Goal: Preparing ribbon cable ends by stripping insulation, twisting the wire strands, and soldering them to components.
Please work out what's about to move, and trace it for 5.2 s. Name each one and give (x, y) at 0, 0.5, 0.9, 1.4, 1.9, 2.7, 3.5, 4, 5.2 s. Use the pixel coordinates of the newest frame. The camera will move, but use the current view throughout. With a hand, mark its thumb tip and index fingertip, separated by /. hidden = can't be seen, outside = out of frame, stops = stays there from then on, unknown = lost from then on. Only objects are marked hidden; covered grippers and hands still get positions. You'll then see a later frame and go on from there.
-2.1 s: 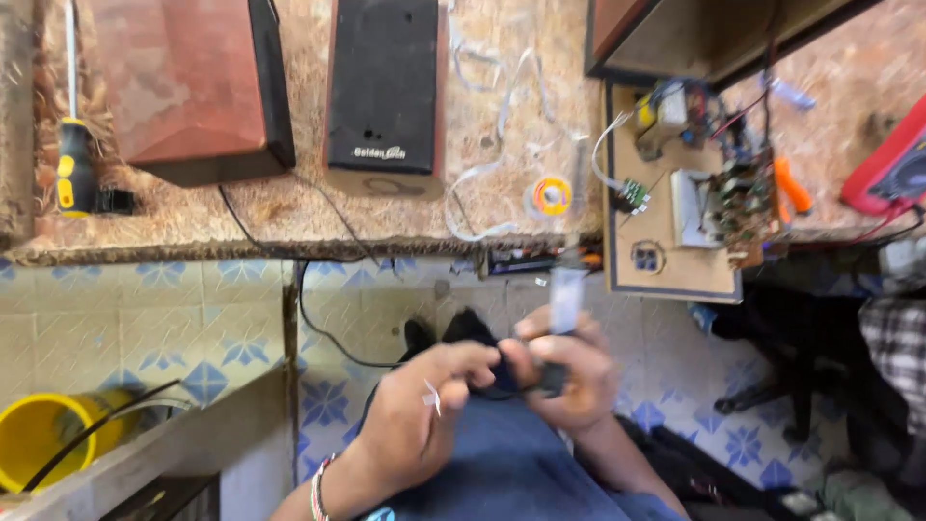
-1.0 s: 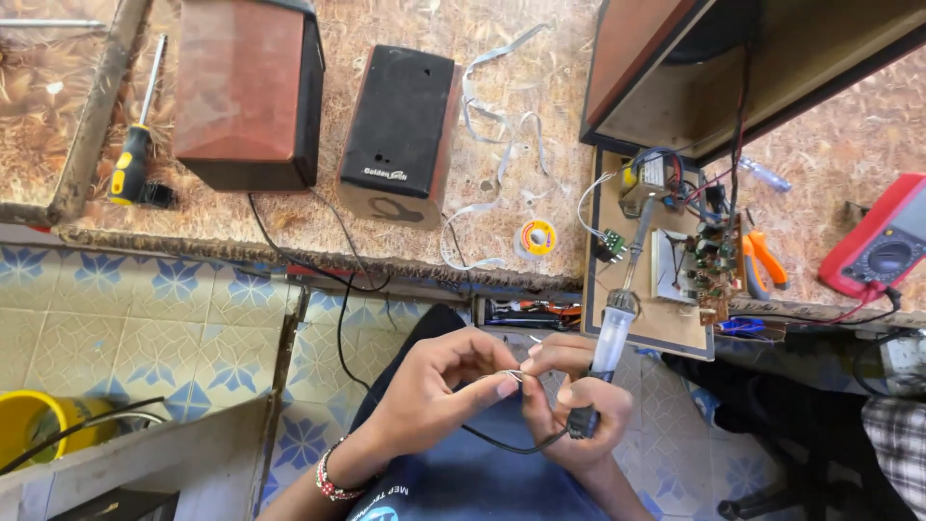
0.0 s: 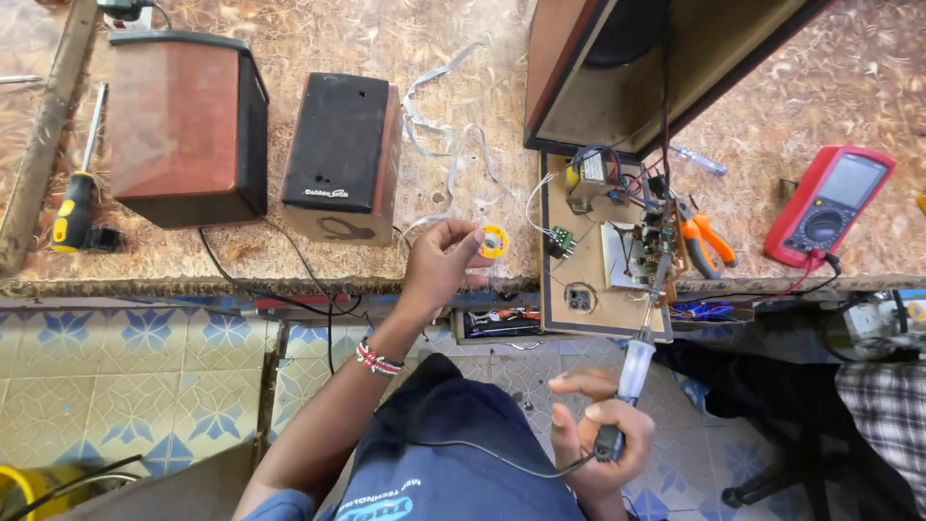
soldering iron: (637, 362) (646, 354) (644, 363) (645, 356) (654, 367) (669, 410) (615, 375) (644, 394) (748, 464)
solder spool with yellow label: (492, 242) (520, 311) (525, 356) (532, 358) (551, 356) (496, 341) (511, 349) (525, 359) (471, 334)
short white ribbon cable: (476, 240) (471, 305) (466, 377) (471, 416) (506, 390) (480, 427) (481, 394) (475, 385) (463, 423)
left hand: (483, 232)/(478, 234) (501, 295)/(500, 292) (505, 340)/(504, 338) (499, 376)/(498, 376) (510, 403)/(513, 396) (498, 429)/(492, 420) (480, 408)/(487, 400) (474, 393)/(478, 385) (492, 423)/(474, 409)
right hand: (560, 408)/(594, 411) (528, 393)/(583, 388) (527, 397)/(573, 409) (540, 380)/(581, 390) (539, 393)/(590, 399) (536, 442)/(603, 458) (518, 396)/(548, 424) (534, 403)/(574, 443) outside/(675, 467)

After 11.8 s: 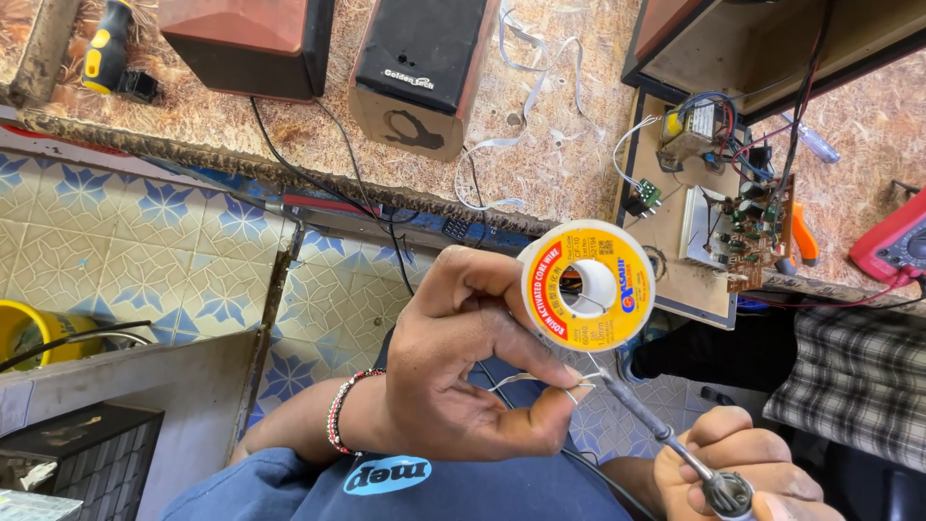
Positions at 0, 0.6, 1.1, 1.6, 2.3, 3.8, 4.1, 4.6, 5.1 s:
soldering iron: (729, 499) (732, 503) (732, 502) (751, 505) (762, 500) (706, 495) (706, 496) (702, 494) (764, 446)
solder spool with yellow label: (587, 287) (589, 293) (588, 291) (585, 267) (553, 284) (551, 315) (552, 313) (552, 310) (569, 258)
short white ribbon cable: (543, 378) (542, 379) (537, 380) (532, 382) (562, 361) hidden hidden hidden (567, 360)
left hand: (576, 383)/(565, 371) (577, 383)/(566, 372) (571, 383)/(562, 375) (568, 385)/(558, 376) (554, 355)/(543, 354) (532, 353)/(511, 369) (527, 351)/(513, 369) (527, 349)/(509, 369) (564, 374)/(553, 348)
right hand: (731, 459)/(745, 493) (750, 465)/(753, 444) (747, 470)/(729, 502) (742, 466)/(737, 474) (773, 456)/(769, 448) (686, 473)/(675, 492) (711, 470)/(683, 496) (710, 466)/(684, 496) (741, 502)/(760, 472)

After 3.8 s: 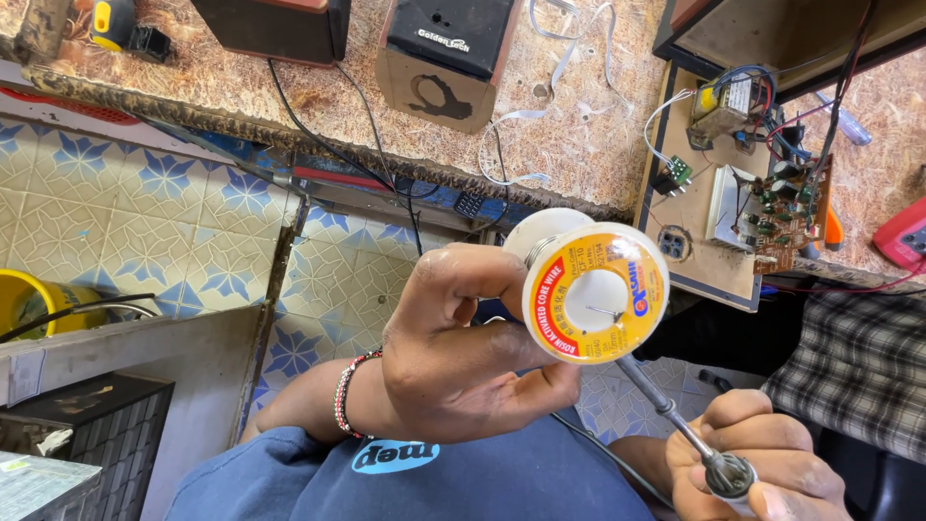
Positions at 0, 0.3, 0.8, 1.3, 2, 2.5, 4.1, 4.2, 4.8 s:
soldering iron: (731, 479) (732, 480) (729, 477) (800, 432) (780, 372) (757, 363) (799, 514) (766, 506) (728, 499)
solder spool with yellow label: (593, 295) (594, 293) (594, 291) (610, 236) (615, 231) (619, 240) (604, 269) stops
short white ribbon cable: hidden hidden hidden (605, 341) (607, 340) (616, 334) (578, 368) stops
left hand: (570, 334)/(550, 350) (566, 331)/(552, 349) (565, 330)/(547, 350) (602, 356)/(591, 330) (621, 362)/(595, 323) (619, 331)/(620, 319) (580, 366)/(575, 357) stops
right hand: (712, 457)/(698, 474) (740, 455)/(707, 479) (740, 451)/(708, 479) (775, 487)/(794, 458) (662, 381)/(763, 398) (642, 366)/(732, 398) (825, 463)/(802, 481) (807, 461)/(770, 481) (699, 484)/(702, 487)

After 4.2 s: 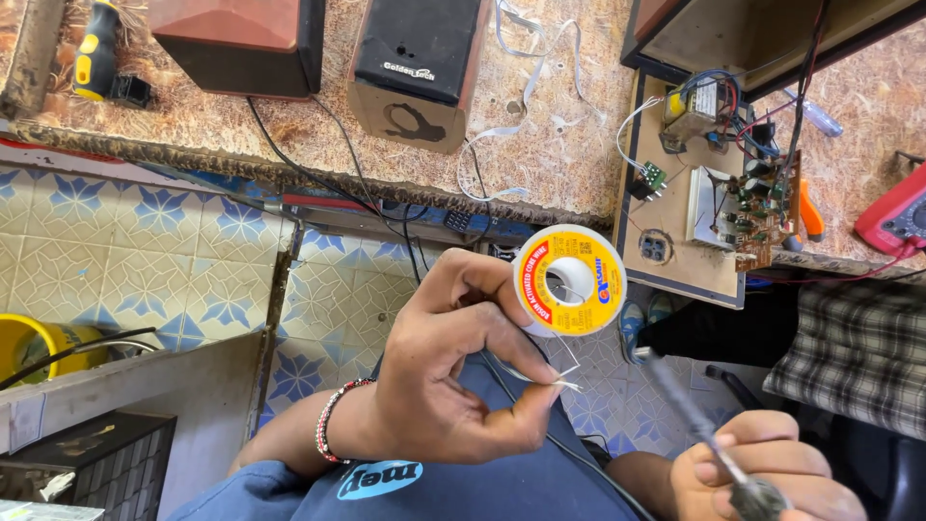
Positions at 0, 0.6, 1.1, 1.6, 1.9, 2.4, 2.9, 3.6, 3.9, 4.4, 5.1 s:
soldering iron: (758, 501) (718, 496) (719, 495) (721, 495) (751, 473) (751, 436) (753, 430) (770, 397) (772, 391) (824, 384) (821, 418)
solder spool with yellow label: (570, 281) (567, 278) (566, 281) (568, 280) (539, 245) (401, 17) (412, 53) stops
short white ribbon cable: (547, 381) (543, 375) (540, 374) (541, 375) (512, 329) (420, 78) (523, 201) (664, 369) (681, 358) (717, 250) (724, 255)
left hand: (552, 378)/(541, 369) (553, 375)/(540, 365) (549, 372)/(537, 362) (548, 371)/(538, 363) (528, 337)/(513, 326) (418, 90)/(405, 93) (454, 158)/(445, 162) (671, 378)/(662, 369) (698, 367)/(680, 366) (729, 249)/(711, 252) (734, 255)/(721, 255)
right hand: (794, 453)/(761, 475) (688, 483)/(694, 486) (682, 483)/(698, 477) (699, 487)/(703, 481) (795, 462)/(741, 482) (810, 487)/(754, 443) (814, 484)/(774, 421) (675, 391)/(759, 401) (689, 387)/(764, 398) (808, 413)/(821, 389) (842, 460)/(840, 423)

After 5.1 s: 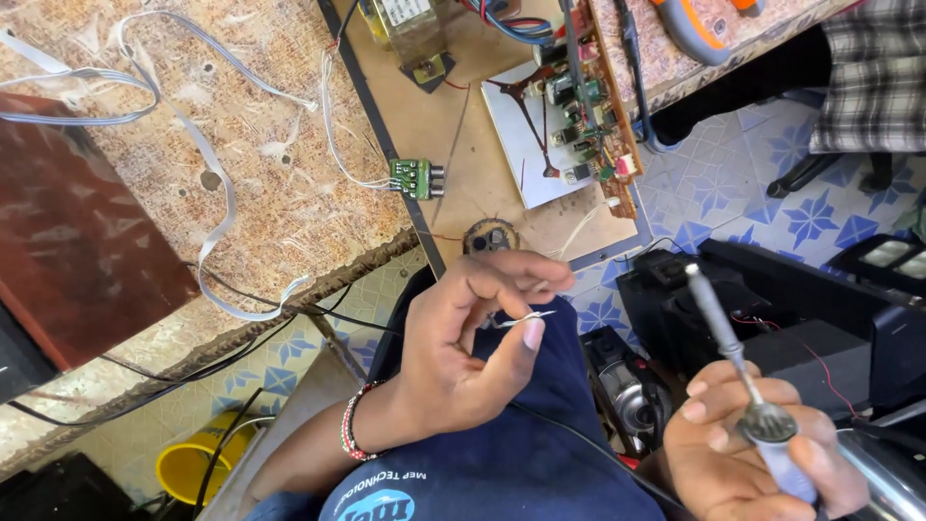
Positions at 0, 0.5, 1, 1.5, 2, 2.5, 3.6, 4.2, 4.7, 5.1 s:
soldering iron: (773, 439) (765, 415) (730, 417) (726, 419) (712, 427) (723, 456) (697, 438) (699, 437) (714, 438) (725, 438)
short white ribbon cable: (521, 318) (496, 289) (531, 317) (528, 332) (525, 306) (532, 322) (541, 330) (536, 328) (539, 327) (530, 322)
left hand: (531, 319)/(522, 309) (499, 297)/(489, 293) (540, 342)/(524, 312) (542, 358)/(525, 319) (536, 326)/(516, 315) (554, 332)/(531, 323) (565, 333)/(543, 328) (562, 328)/(539, 325) (564, 331)/(541, 324) (556, 326)/(532, 320)
right hand: (804, 519)/(801, 443) (793, 493)/(793, 430) (764, 493)/(749, 432) (753, 498)/(750, 442) (737, 502)/(725, 442) outside/(751, 466) (761, 507)/(722, 439) (766, 508)/(727, 447) (779, 513)/(740, 445) (794, 520)/(757, 456)

